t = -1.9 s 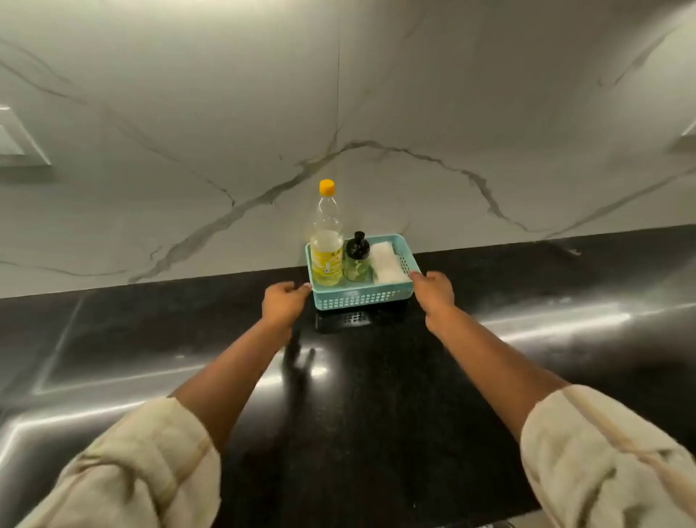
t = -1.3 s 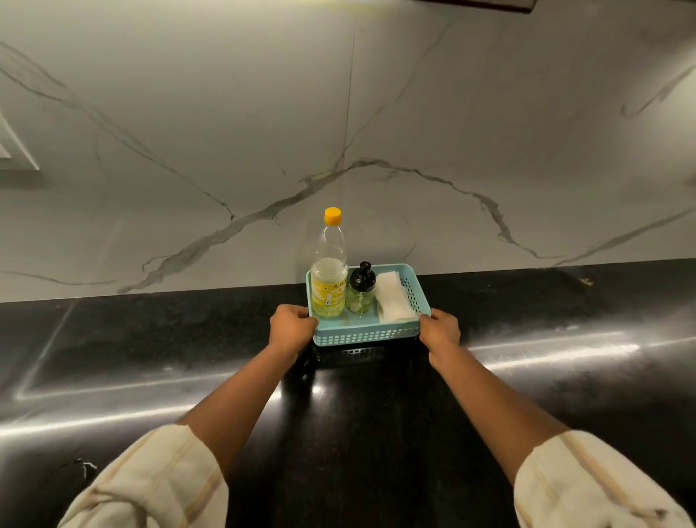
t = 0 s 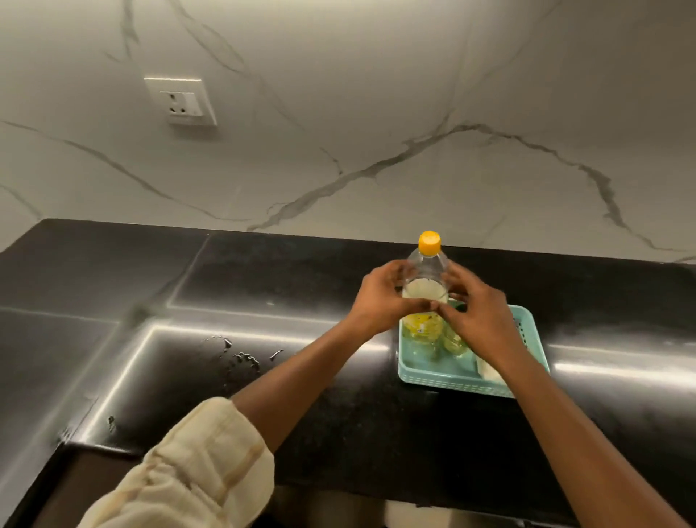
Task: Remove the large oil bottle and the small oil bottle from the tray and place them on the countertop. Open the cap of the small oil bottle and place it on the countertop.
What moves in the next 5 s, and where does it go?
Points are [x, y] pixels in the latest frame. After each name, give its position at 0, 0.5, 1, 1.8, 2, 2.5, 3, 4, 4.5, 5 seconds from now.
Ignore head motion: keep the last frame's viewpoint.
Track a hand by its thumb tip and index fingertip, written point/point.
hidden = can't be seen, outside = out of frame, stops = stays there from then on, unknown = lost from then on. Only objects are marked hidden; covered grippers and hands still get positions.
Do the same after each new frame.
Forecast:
large clear plastic oil bottle: [425, 296] [270, 275] [212, 315] stops
small glass oil bottle: [455, 341] [455, 341] [455, 341] [458, 335] [458, 335] [454, 309] [343, 201] [275, 259] [288, 351] [294, 369]
black nozzle cap: [467, 316] [467, 316] [467, 316] [467, 317] [467, 317] [469, 290] [357, 141] [266, 221] [288, 334] [293, 354]
yellow bottle cap: [430, 242] [261, 214] [191, 269] [182, 267] stops
left hand: [435, 308]/[415, 271] [265, 289]/[256, 251] [204, 328]/[199, 295] [310, 367]/[311, 348] [334, 363]/[335, 344] [342, 347]/[344, 321] [346, 238]/[346, 200] [293, 286]/[282, 246] [302, 364]/[296, 328] [309, 383]/[304, 349]
right hand: [430, 303]/[440, 257] [264, 289]/[274, 238] [204, 325]/[214, 281] [446, 345]/[472, 319] [444, 342]/[466, 317] [441, 319]/[464, 291] [321, 206]/[346, 155] [254, 276]/[271, 225] [275, 363]/[292, 329] [286, 381]/[300, 348]

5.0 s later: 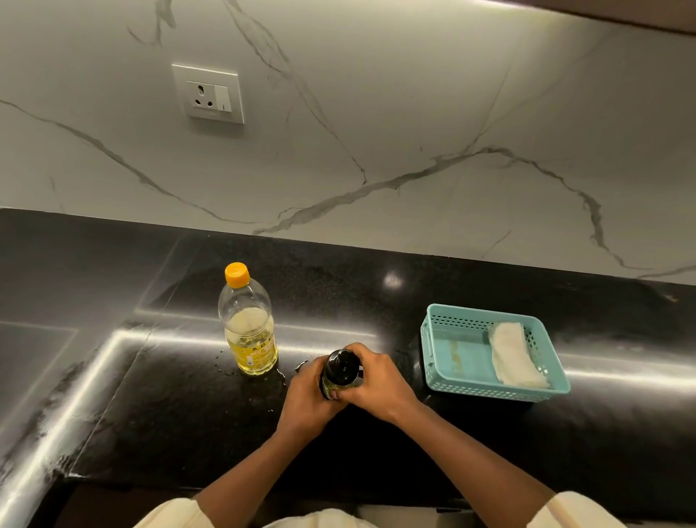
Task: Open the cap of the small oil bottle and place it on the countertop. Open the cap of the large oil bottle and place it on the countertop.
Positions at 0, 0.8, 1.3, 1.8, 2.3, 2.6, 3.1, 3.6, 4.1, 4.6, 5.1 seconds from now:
black nozzle cap: [343, 366] [338, 363] [336, 369] [359, 349] [398, 402] [391, 398] [397, 402] stops
yellow bottle cap: [237, 274] [237, 274] [237, 274] [237, 274] [237, 274] [237, 274] [232, 264] [232, 271] [233, 269] [329, 384] [360, 418]
left hand: [353, 395]/[347, 360] [356, 390]/[347, 366] [356, 392]/[342, 366] [356, 391]/[346, 362] [365, 396]/[329, 345] [303, 374]/[290, 347] [265, 299]/[248, 282] [263, 299]/[252, 276] [265, 300]/[252, 277] [269, 312]/[235, 276] [273, 331]/[232, 290]
right hand: [332, 394]/[340, 360] [348, 374]/[348, 359] [346, 381]/[332, 354] [372, 359]/[356, 337] [394, 426]/[398, 394] [390, 420]/[389, 383] [204, 273]/[241, 269] [233, 269]/[232, 270] [235, 268]/[217, 265] [330, 399]/[333, 377] [347, 428]/[362, 415]

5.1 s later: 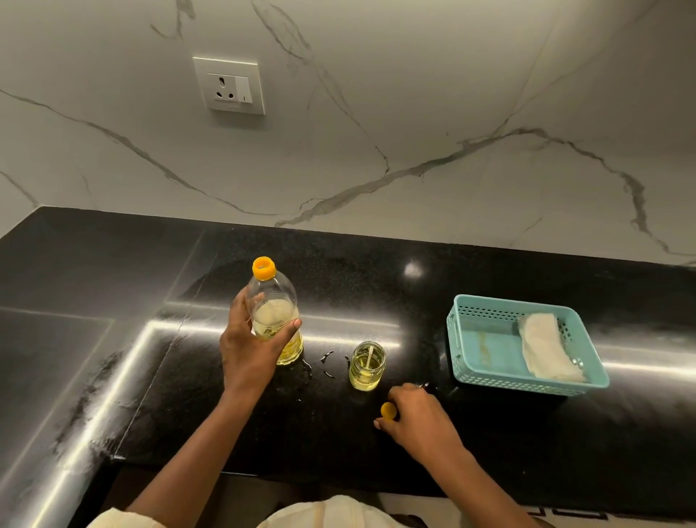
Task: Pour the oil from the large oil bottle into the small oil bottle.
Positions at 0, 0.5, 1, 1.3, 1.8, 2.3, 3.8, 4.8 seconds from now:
large clear plastic oil bottle: [274, 317] [273, 321] [269, 273] [258, 191] [240, 94] [244, 18] outside outside
small glass oil bottle: [367, 367] [370, 366] [397, 298] [450, 182] [457, 128] [452, 114] [442, 97] [437, 101]
yellow bottle cap: [388, 410] [392, 415] [398, 421] stops
left hand: [300, 324]/[259, 283] [296, 325]/[262, 289] [298, 283]/[264, 219] [315, 203]/[282, 79] [307, 125]/outside [266, 75]/outside [255, 13]/outside outside
right hand: [374, 419]/[389, 407] [343, 382]/[366, 356] [365, 315]/[386, 297] [402, 196]/[424, 165] [399, 147]/[430, 103] [394, 132]/[422, 82] [394, 118]/[417, 72] [386, 118]/[412, 73]

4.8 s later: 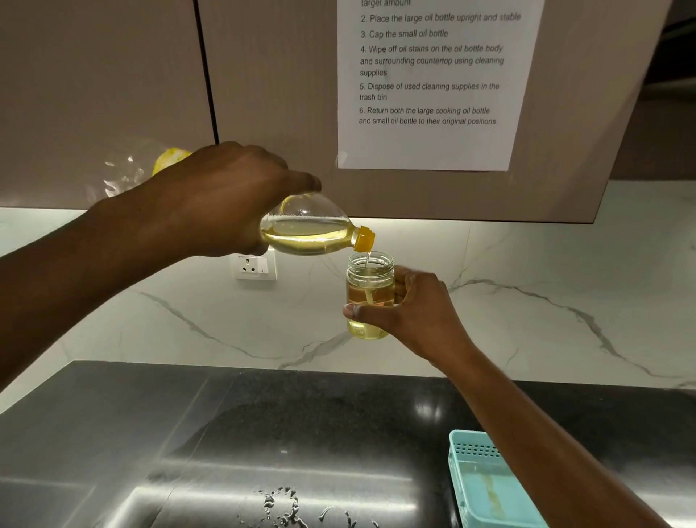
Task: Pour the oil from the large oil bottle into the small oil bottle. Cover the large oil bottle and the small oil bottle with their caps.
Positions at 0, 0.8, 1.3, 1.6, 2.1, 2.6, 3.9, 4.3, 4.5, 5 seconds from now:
large clear plastic oil bottle: [245, 209] [241, 207] [243, 206] [244, 202] [245, 204] [243, 213] [262, 402] [269, 465] [273, 471] [272, 474]
small glass oil bottle: [371, 297] [367, 297] [369, 297] [370, 296] [369, 295] [366, 295] [364, 371] [365, 440] [370, 464] [370, 489]
left hand: [275, 248]/[320, 173] [270, 248]/[318, 171] [270, 245]/[318, 170] [268, 242]/[317, 167] [270, 244]/[318, 169] [270, 252]/[310, 176] [276, 418]/[258, 360] [288, 479]/[263, 428] [290, 483]/[267, 432] [288, 485]/[265, 440]
right hand: [351, 299]/[365, 273] [347, 298]/[362, 273] [348, 299]/[364, 273] [350, 297]/[366, 271] [349, 296]/[365, 271] [347, 297]/[361, 271] [342, 387]/[359, 353] [346, 466]/[364, 426] [350, 488]/[368, 453] [350, 510]/[368, 477]

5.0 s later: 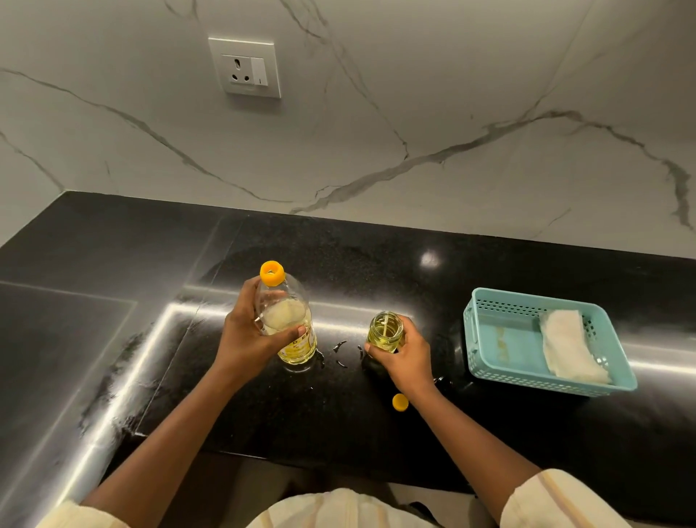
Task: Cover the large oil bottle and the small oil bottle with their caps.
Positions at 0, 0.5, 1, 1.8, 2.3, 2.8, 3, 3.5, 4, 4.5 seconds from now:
black nozzle cap: [436, 389] [436, 389] [436, 389] [436, 389] [436, 389] [430, 389] [428, 389] [401, 322] [381, 323] [380, 324]
yellow bottle cap: [400, 402] [400, 402] [390, 401] [273, 268] [265, 266] [275, 271] stops
left hand: [303, 329]/[277, 287] [304, 328]/[279, 282] [305, 327]/[281, 278] [304, 328]/[277, 276] [305, 329]/[281, 282] [299, 353]/[267, 326] [356, 386]/[349, 365] [400, 356]/[386, 322] [398, 353]/[389, 331] [398, 353]/[390, 332]
right hand: [364, 349]/[384, 324] [368, 368]/[406, 325] [386, 399]/[379, 381] [270, 270]/[263, 262] [250, 272]/[266, 260] [417, 387]/[440, 373] [419, 408]/[431, 377] [400, 345]/[394, 315] [375, 324]/[395, 318] [384, 322]/[391, 315]

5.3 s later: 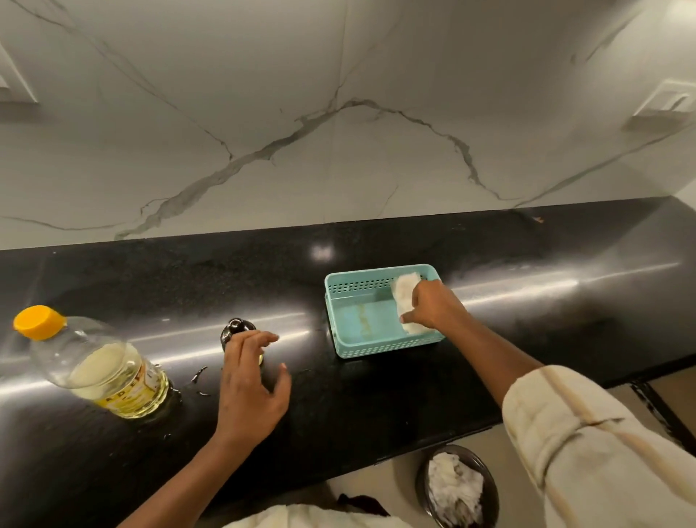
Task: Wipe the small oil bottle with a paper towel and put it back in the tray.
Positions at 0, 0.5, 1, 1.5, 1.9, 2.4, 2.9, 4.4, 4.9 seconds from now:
small glass oil bottle: [241, 348] [241, 348] [241, 348] [231, 351] [225, 346] [201, 326] [179, 313] [177, 319] [193, 315]
black nozzle cap: [237, 332] [237, 332] [237, 332] [233, 333] [232, 320] [207, 293] [178, 281] [156, 276] [180, 280]
white paper towel: [409, 303] [416, 304] [393, 269] [240, 338] [230, 340] [202, 318] [188, 302] [219, 316] [231, 307]
left hand: [282, 369]/[275, 340] [320, 362]/[327, 340] [252, 364]/[201, 331] [252, 348]/[248, 339] [251, 340]/[249, 330] [230, 326]/[229, 312] [215, 319]/[206, 299] [211, 319]/[190, 280] [220, 325]/[208, 281]
right hand: [402, 321]/[418, 307] [425, 296]/[423, 302] [405, 248]/[389, 250] [234, 354]/[240, 336] [236, 334]/[240, 298] [212, 308]/[218, 276] [197, 313]/[210, 262] [229, 309]/[200, 318] [228, 298]/[192, 304]

